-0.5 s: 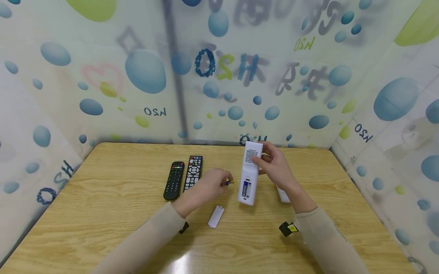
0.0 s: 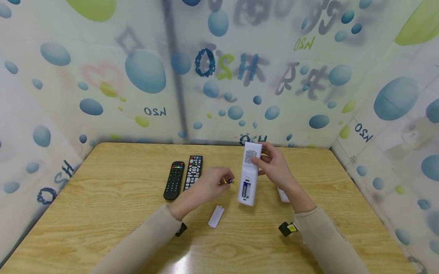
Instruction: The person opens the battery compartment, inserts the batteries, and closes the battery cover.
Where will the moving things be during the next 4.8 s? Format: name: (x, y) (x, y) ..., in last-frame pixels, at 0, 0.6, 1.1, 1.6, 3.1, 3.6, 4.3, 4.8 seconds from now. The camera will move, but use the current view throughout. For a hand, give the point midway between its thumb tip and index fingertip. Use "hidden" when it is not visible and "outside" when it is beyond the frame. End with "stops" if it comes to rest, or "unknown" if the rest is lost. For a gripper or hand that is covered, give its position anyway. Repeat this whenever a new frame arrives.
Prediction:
blue battery: (229, 180) (232, 183) (239, 186) (240, 188) (242, 183) (242, 184) (240, 186) (238, 187)
left hand: (228, 184) (232, 182) (237, 187) (237, 191) (238, 195) (238, 181) stops

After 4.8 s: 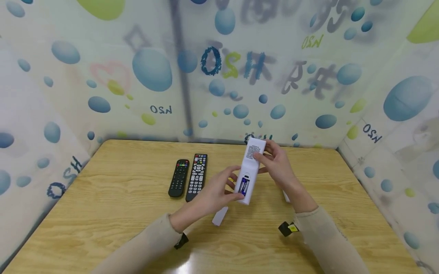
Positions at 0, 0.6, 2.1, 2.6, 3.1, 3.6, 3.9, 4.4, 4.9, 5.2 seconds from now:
left hand: (240, 181) (238, 180) (237, 179) (235, 180) (228, 181) (224, 207) (221, 213) (222, 213) (223, 211) (223, 210)

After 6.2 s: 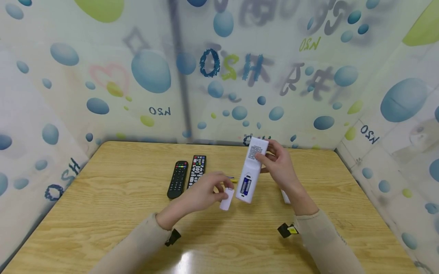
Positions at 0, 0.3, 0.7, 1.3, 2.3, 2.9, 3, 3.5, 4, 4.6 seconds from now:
white battery cover: (226, 199) (231, 195) (235, 192) (238, 190) (238, 189) (238, 189) (238, 188) (238, 188) (239, 188) (239, 184)
left hand: (227, 194) (229, 190) (233, 187) (237, 187) (237, 187) (232, 180) (233, 180) (234, 180) stops
right hand: (254, 148) (252, 149) (248, 151) (246, 151) (245, 151) (245, 149) (246, 149) (247, 149) (247, 148) (250, 147)

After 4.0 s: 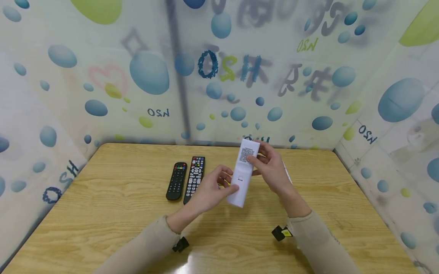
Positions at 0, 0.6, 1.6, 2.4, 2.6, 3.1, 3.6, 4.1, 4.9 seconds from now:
white remote control: (243, 173) (244, 169) (240, 164) (239, 161) (238, 161) (241, 161) (248, 164) (255, 172) (260, 185)
white battery cover: (237, 189) (238, 185) (234, 180) hidden hidden hidden hidden hidden hidden
left hand: (232, 181) (235, 181) (233, 179) (234, 174) (235, 173) (236, 175) (232, 179) (228, 182) (220, 183)
right hand: (246, 149) (248, 148) (245, 149) (240, 152) (240, 152) (241, 152) (243, 154) (247, 162) (249, 176)

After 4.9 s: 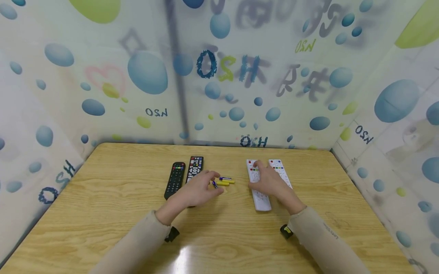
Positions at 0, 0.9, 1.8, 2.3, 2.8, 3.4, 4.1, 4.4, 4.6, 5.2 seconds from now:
long black remote control: (193, 175) (194, 181) (194, 181) (195, 182) (198, 178) (203, 172) (202, 168) (204, 167) (204, 168) (209, 167)
black battery cover: hidden hidden hidden hidden hidden hidden (197, 187) (197, 186) (200, 186) (210, 186)
left hand: (218, 183) (199, 174) (197, 170) (197, 169) (201, 165) (200, 156) (204, 152) (205, 151) stops

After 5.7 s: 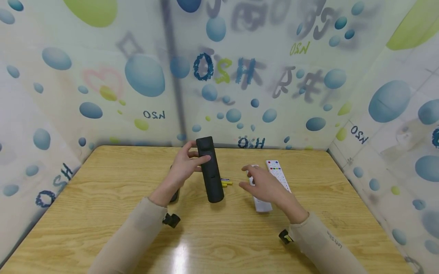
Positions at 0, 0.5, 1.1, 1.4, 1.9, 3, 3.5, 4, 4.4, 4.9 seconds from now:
long black remote control: (210, 170) (214, 171) (217, 171) (217, 171) (217, 171) (219, 171) (215, 170) (208, 167) (205, 166) (201, 164)
black battery cover: (214, 190) (220, 190) (226, 188) (227, 188) (228, 188) (229, 186) (228, 184) (237, 184) (236, 194) (234, 203)
left hand: (203, 151) (204, 151) (205, 152) (203, 153) (205, 155) (205, 153) (202, 152) (194, 149) (190, 148) (188, 146)
right hand: (237, 177) (223, 181) (217, 186) (216, 187) (218, 186) (220, 183) (220, 184) (226, 185) (228, 197) (227, 206)

